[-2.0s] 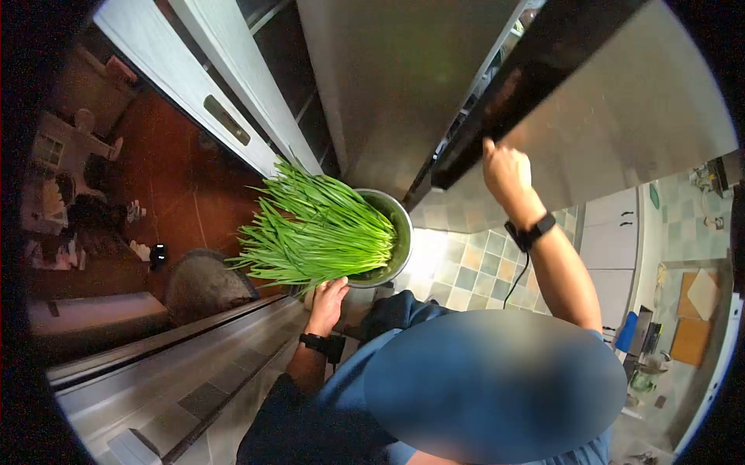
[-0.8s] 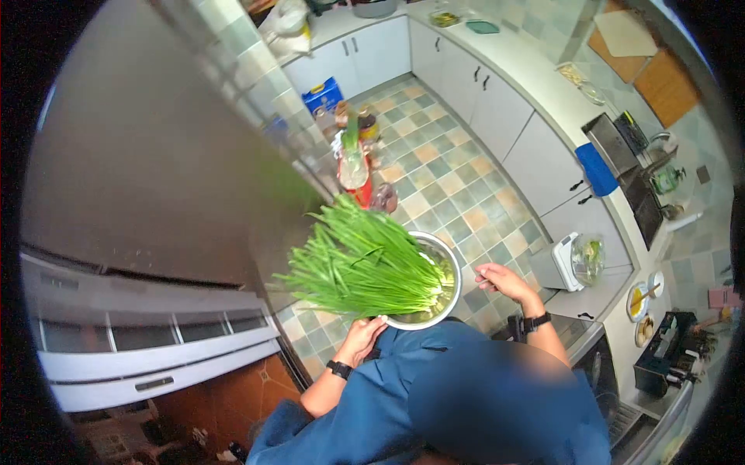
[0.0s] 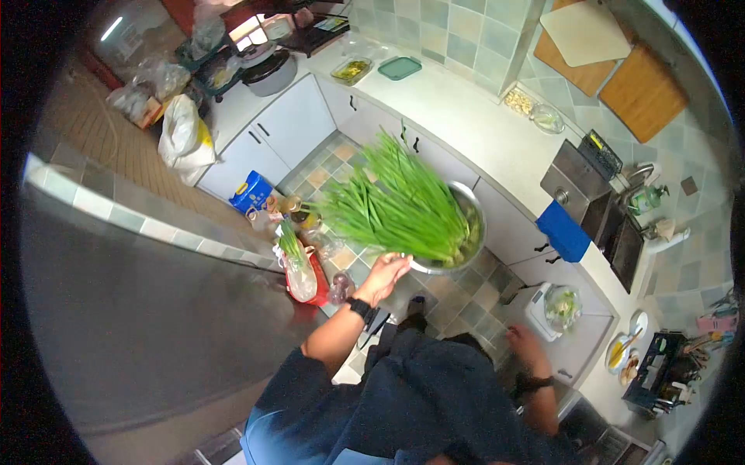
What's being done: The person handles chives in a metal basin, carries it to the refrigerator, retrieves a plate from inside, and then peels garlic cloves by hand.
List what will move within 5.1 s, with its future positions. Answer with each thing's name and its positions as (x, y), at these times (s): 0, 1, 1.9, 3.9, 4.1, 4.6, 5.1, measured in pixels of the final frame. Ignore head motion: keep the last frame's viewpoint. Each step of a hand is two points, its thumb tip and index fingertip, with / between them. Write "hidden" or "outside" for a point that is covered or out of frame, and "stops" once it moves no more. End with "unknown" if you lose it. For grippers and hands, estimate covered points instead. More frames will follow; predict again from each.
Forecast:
bunch of green chives: (398, 209) (457, 90) (456, 78) (451, 92) (454, 88) (463, 87) (464, 93)
round metal basin: (442, 228) (484, 100) (484, 77) stops
left hand: (408, 259)/(406, 260) (463, 126)/(455, 127) (568, 173)/(575, 162) (442, 124)/(440, 115) (443, 110)/(442, 102) (407, 113)/(405, 115) (392, 89)/(387, 92)
right hand: (508, 336)/(510, 330) (571, 270)/(569, 268) (597, 198)/(602, 192) (491, 105)/(480, 93) (496, 101)/(487, 89) (508, 94)/(501, 88) (511, 103)/(499, 93)

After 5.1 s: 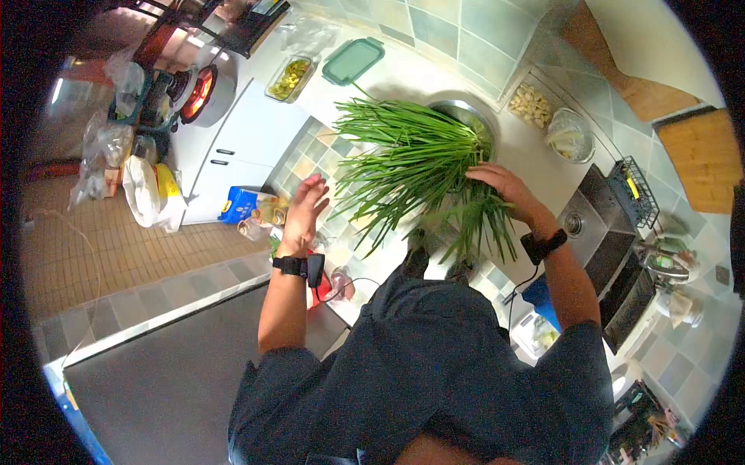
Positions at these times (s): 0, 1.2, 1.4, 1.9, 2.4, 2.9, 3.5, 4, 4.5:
bunch of green chives: (421, 169) (422, 166) (423, 162) (425, 152) (427, 145) (424, 140) (390, 132) (363, 128) (364, 131)
round metal basin: (458, 136) (458, 136) (458, 136) (458, 136) (458, 136) (458, 136) (435, 131) (421, 125) (421, 125)
left hand: (320, 188)/(321, 178) (340, 157)/(346, 161) (333, 167)/(351, 171) (340, 171)/(366, 171) (334, 188)/(361, 188) (346, 197)/(376, 197) (333, 192)/(364, 183) (316, 181)/(344, 172) (308, 207)/(334, 194)
right hand: (485, 192)/(470, 175) (437, 139)/(436, 130) (439, 135)/(437, 126) (452, 116)/(464, 108) (468, 116)/(480, 104) (499, 154)/(510, 143) (463, 142)/(468, 137) (410, 139)/(405, 130) (409, 135)/(396, 120)

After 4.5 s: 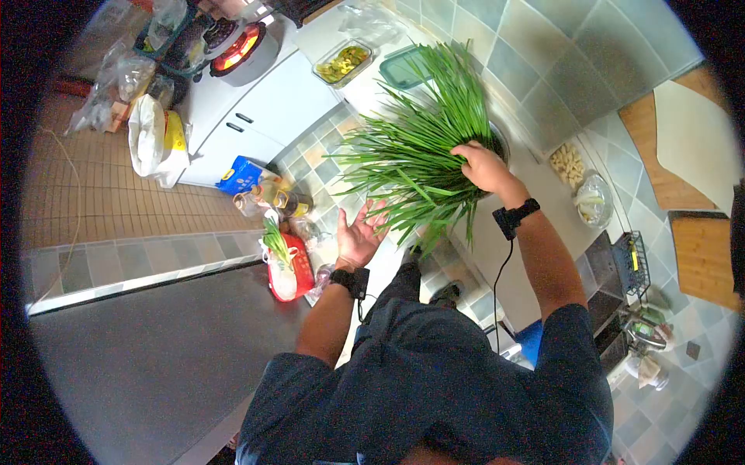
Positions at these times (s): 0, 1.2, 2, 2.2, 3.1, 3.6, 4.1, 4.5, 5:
left hand: (341, 208)/(373, 202) (489, 282)/(492, 278) (497, 341)/(508, 320) (430, 313)/(431, 305) (291, 292)/(292, 297) (280, 236)/(284, 236) (267, 212)/(270, 214) (238, 191)/(244, 196) (221, 245)/(225, 242)
right hand: (466, 167)/(457, 148) (601, 348)/(612, 343) (559, 348)/(580, 332) (548, 341)/(555, 331) (394, 303)/(407, 299) (416, 268)/(427, 269) (374, 224)/(375, 225) (238, 141)/(244, 144) (153, 88)/(153, 88)

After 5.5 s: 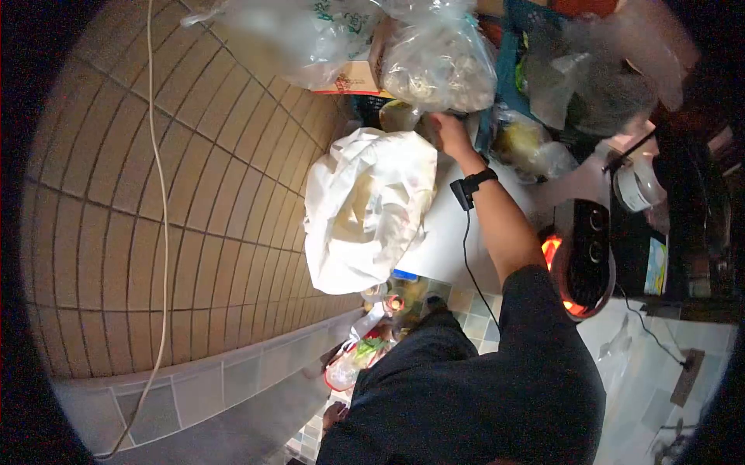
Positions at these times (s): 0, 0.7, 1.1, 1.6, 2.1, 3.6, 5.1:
left hand: (345, 404)/(344, 400) (352, 410)/(348, 405) (336, 405)/(339, 403) (346, 402)/(348, 399) (341, 380)/(346, 379) (350, 382)/(354, 380) (339, 341)/(357, 336)
right hand: (432, 120)/(429, 115) (414, 129)/(417, 125) (413, 126)/(416, 123) (415, 137)/(419, 133) (444, 141)/(442, 134) (510, 144)/(514, 143) (496, 144)/(504, 131)

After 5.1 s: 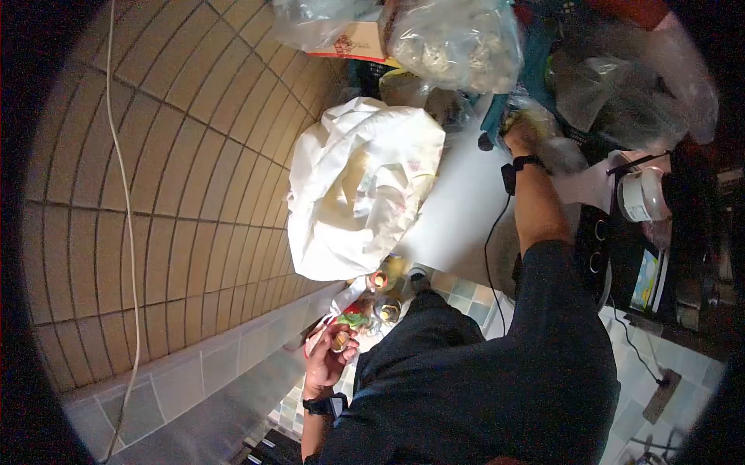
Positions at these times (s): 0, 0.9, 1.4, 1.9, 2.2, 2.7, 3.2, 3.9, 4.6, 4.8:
garlic cloves: hidden (354, 332) (364, 343) (335, 353) (322, 359) (297, 450) outside outside outside outside
partial garlic bulb: hidden (363, 324) (483, 163) hidden hidden hidden hidden hidden hidden hidden
small piece of ginger: (339, 342) (349, 324) (355, 313) (325, 348) (317, 361) (296, 451) outside outside outside outside
left hand: (326, 335)/(344, 328) (337, 299)/(362, 301) (353, 332)/(357, 318) (324, 348)/(330, 335) (314, 362)/(316, 349) (295, 454)/(287, 442) outside outside outside outside
right hand: (504, 130)/(514, 117) (363, 325)/(361, 321) (490, 150)/(486, 148) (433, 105)/(438, 104) (425, 116)/(430, 118) (393, 295)/(399, 302) outside outside outside outside

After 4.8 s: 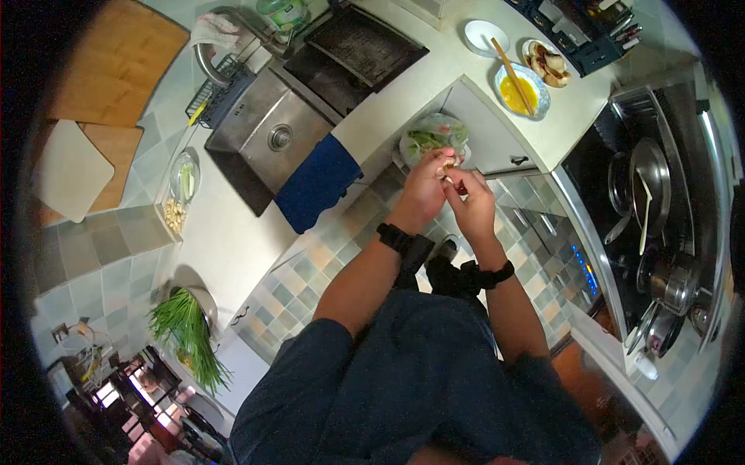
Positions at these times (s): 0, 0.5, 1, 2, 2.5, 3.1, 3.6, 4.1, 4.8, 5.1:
garlic cloves: (446, 174) (476, 200) (490, 221) (446, 231) (477, 240) (476, 238) (464, 236) (447, 218) (466, 202) (462, 200)
left hand: (441, 155)/(451, 152) (482, 176)/(486, 185) (504, 197)/(507, 201) (462, 221)/(472, 219) (471, 234)/(476, 230) (487, 231)/(494, 227) (473, 222)/(481, 218) (451, 192)/(464, 195) (458, 206)/(467, 192) (450, 203)/(463, 187)
right hand: (449, 183)/(451, 171) (492, 186)/(491, 175) (519, 211)/(526, 206) (480, 233)/(494, 237) (495, 256)/(506, 253) (490, 247)/(506, 243) (491, 247)/(500, 239) (469, 241)/(476, 237) (476, 216)/(479, 204) (467, 210)/(472, 199)

